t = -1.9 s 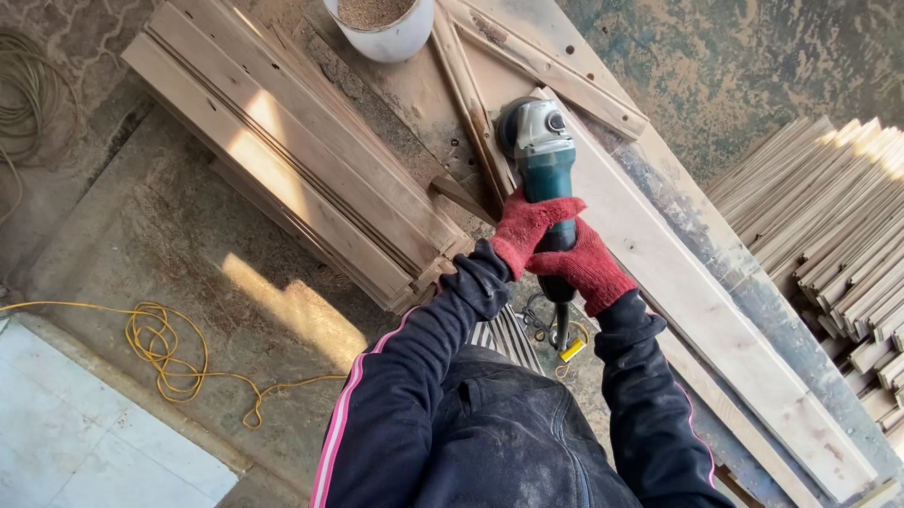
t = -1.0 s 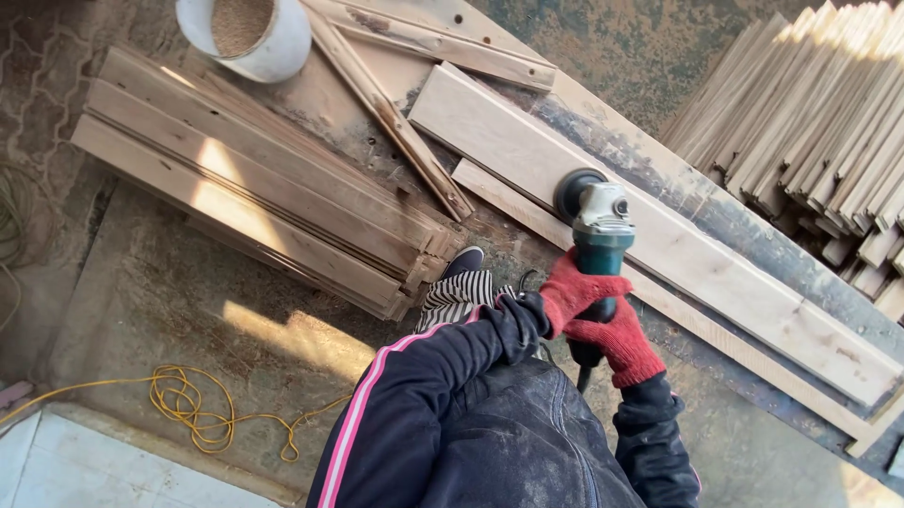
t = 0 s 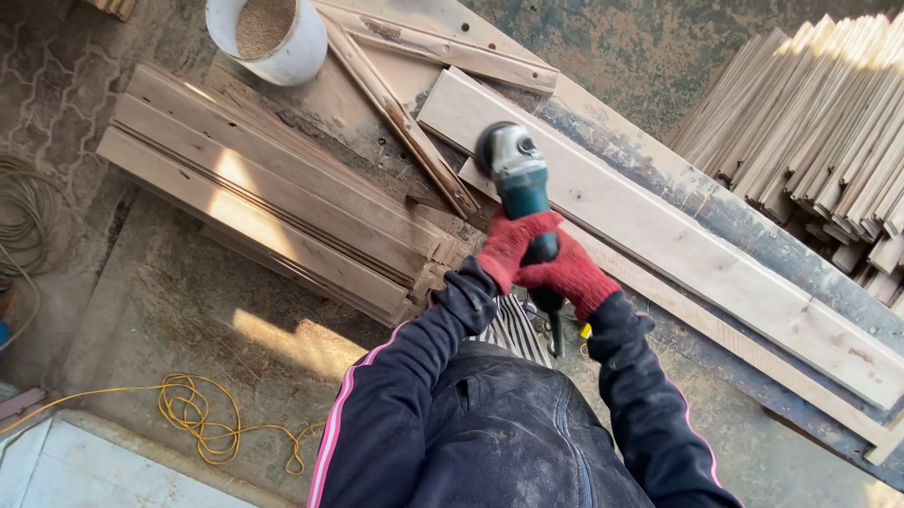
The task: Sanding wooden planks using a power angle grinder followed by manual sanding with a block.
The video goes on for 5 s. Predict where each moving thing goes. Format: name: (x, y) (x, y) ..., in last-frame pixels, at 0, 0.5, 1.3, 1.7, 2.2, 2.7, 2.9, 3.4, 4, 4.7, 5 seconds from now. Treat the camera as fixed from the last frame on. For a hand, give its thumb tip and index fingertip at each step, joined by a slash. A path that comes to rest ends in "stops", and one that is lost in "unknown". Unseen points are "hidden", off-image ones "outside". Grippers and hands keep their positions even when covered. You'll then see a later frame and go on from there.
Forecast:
teal angle grinder: (525, 205) (523, 193) (520, 178) (489, 156) (555, 232) (507, 167) (494, 177) (557, 214) (524, 215) (575, 253) (482, 194)
left hand: (556, 212)/(537, 204) (558, 207)/(542, 200) (551, 188)/(532, 180) (519, 160)/(504, 156) (589, 250)/(569, 240) (537, 177)/(512, 171) (525, 181)/(503, 181) (592, 228)/(576, 220) (550, 231)/(533, 223) (609, 268)/(587, 255) (507, 202)/(492, 201)
right hand: (499, 285)/(521, 248) (495, 274)/(515, 238) (494, 260)/(510, 229) (469, 240)/(487, 207) (524, 302)/(541, 268) (495, 243)/(511, 210) (480, 254)/(497, 217) (521, 282)/(543, 255) (495, 288)/(515, 257) (535, 323)/(558, 301) (456, 269)/(480, 233)

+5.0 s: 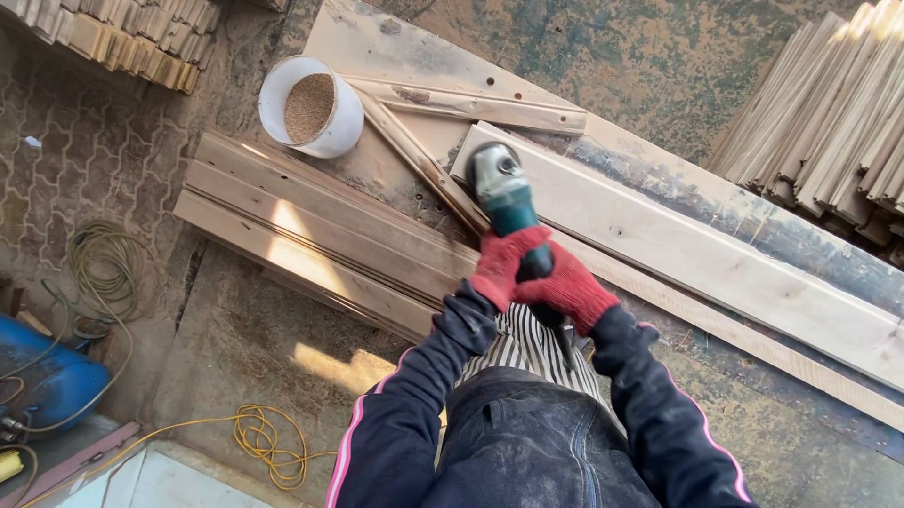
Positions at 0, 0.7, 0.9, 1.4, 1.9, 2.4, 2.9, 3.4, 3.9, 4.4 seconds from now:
teal angle grinder: (514, 220) (540, 224) (493, 203) (638, 286) (589, 271) (580, 255) (514, 210) (606, 262) (762, 368) (768, 376)
left hand: (541, 224)/(527, 222) (572, 232)/(556, 223) (538, 212)/(504, 205) (671, 307)/(647, 287) (614, 283)/(595, 271) (605, 268)/(584, 255) (536, 229)/(528, 220) (626, 287)/(609, 271) (807, 408)/(775, 371) (794, 403)/(769, 375)
right hand: (492, 302)/(515, 261) (514, 304)/(536, 266) (490, 286)/(507, 242) (601, 357)/(625, 330) (562, 347)/(585, 312) (559, 339)/(580, 301) (500, 293)/(518, 244) (582, 343)/(595, 299) (698, 408)/(717, 392) (723, 430)/(733, 401)

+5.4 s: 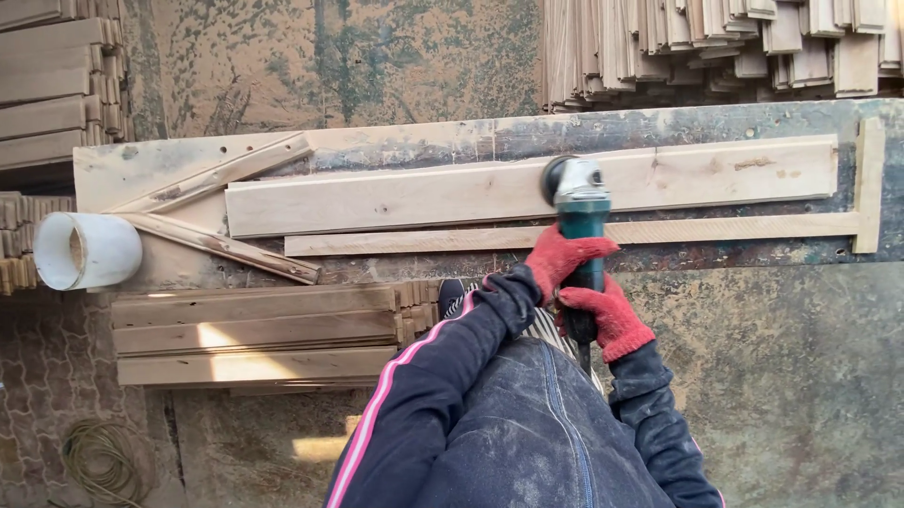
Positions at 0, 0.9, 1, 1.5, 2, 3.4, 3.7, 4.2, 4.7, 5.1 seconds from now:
teal angle grinder: (582, 233) (526, 222) (500, 219) (394, 216) (626, 210) (529, 250) (480, 250) (554, 236) (549, 229) (469, 233)
left hand: (618, 248)/(596, 235) (555, 233)/(538, 219) (529, 226)/(513, 215) (423, 214)/(411, 213) (663, 225)/(638, 209) (560, 262)/(543, 245) (513, 258)/(496, 241) (585, 248)/(565, 230) (586, 239)/(563, 220) (500, 235)/(483, 230)
right hand: (555, 297)/(568, 280) (500, 292)/(515, 268) (481, 288)/(497, 266) (398, 281)/(412, 254) (597, 274)/(601, 254) (507, 322)/(517, 296) (474, 321)/(487, 297) (537, 308)/(545, 282) (530, 303)/(538, 273) (482, 300)/(488, 273)

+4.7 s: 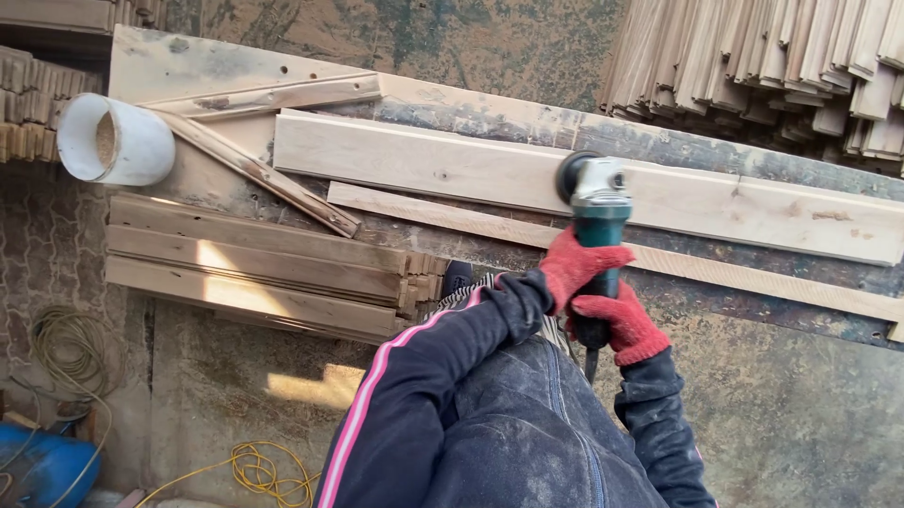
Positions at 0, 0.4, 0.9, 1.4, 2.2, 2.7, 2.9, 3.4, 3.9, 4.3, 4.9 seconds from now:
teal angle grinder: (599, 237) (510, 224) (623, 241) (520, 236) (688, 259) (575, 229) (532, 223) (477, 213) (591, 221) (454, 191) (587, 212)
left hand: (640, 258)/(612, 230) (543, 233)/(522, 222) (661, 265)/(634, 238) (555, 246)/(531, 231) (528, 174)/(526, 156) (460, 146)/(475, 128) (355, 124)/(355, 95) (330, 141)/(331, 107) (576, 258)/(564, 229) (483, 197)/(477, 192) (616, 227)/(603, 214)
right hand: (565, 310)/(574, 280) (514, 298)/(522, 269) (586, 311)/(593, 289) (518, 306)/(526, 280) (649, 312)/(646, 292) (551, 296)/(560, 277) (518, 293)/(532, 273) (468, 282)/(481, 258) (557, 283)/(564, 265) (447, 265)/(458, 242) (557, 281)/(562, 257)

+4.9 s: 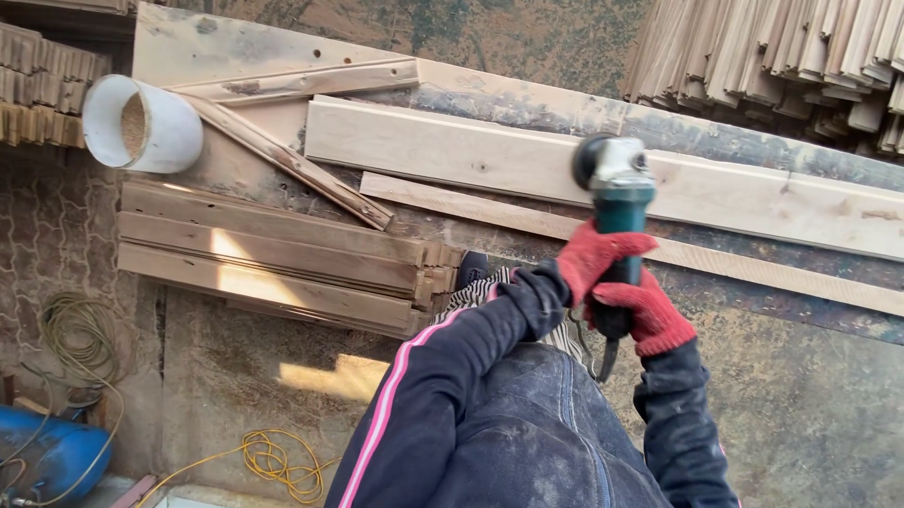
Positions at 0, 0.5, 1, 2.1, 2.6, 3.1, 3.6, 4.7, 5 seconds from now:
teal angle grinder: (619, 223) (565, 233) (568, 234) (758, 265) (648, 242) (421, 173) (369, 154) outside outside
long pale wooden plank: (607, 172) (607, 172) (607, 172) (607, 172) (607, 172) (607, 172) (607, 172) (599, 146) (626, 127)
left hand: (649, 239)/(633, 224) (596, 246)/(578, 232) (595, 247)/(581, 235) (783, 296)/(756, 271) (673, 256)/(652, 233) (453, 180)/(445, 173) (401, 156)/(405, 160) (677, 200)/(688, 97) (689, 149)/(691, 114)
right hand: (587, 293)/(591, 267) (551, 306)/(559, 280) (542, 311)/(553, 283) (710, 317)/(712, 298) (617, 318)/(625, 290) (426, 249)/(433, 222) (368, 226)/(379, 197) outside/(823, 481) outside/(799, 476)

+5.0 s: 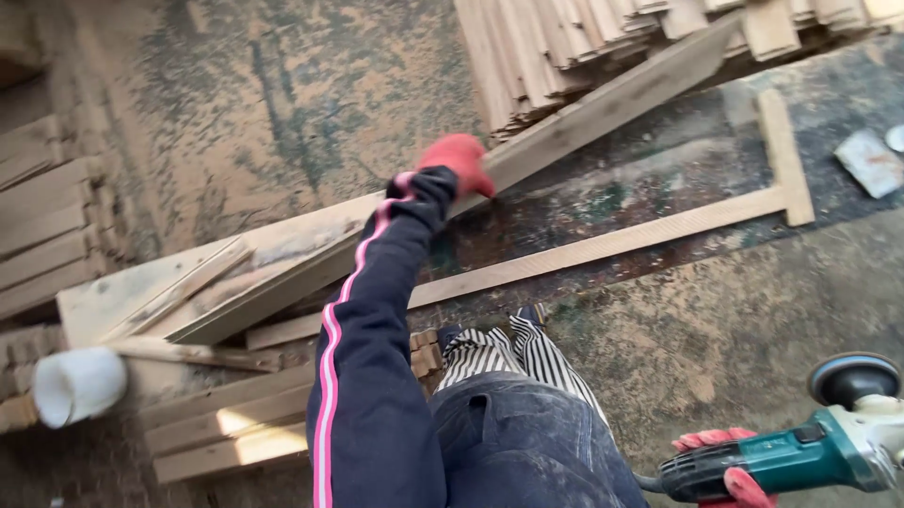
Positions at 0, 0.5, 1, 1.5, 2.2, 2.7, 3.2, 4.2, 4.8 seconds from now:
teal angle grinder: (791, 457) (772, 375) (754, 363) (762, 345) (769, 345) (762, 356) (753, 352) (446, 289) (379, 299)
long pale wooden plank: (473, 183) (370, 180) (140, 172) (427, 242) (460, 240) (450, 245) (450, 223) (490, 212) (490, 212)
right hand: (736, 481)/(738, 431) (723, 414)/(715, 361) (712, 406)/(693, 362) (717, 384)/(709, 342) (724, 385)/(714, 339) (719, 395)/(708, 355) (720, 398)/(703, 357) (457, 347)/(453, 311) (379, 358)/(384, 326)

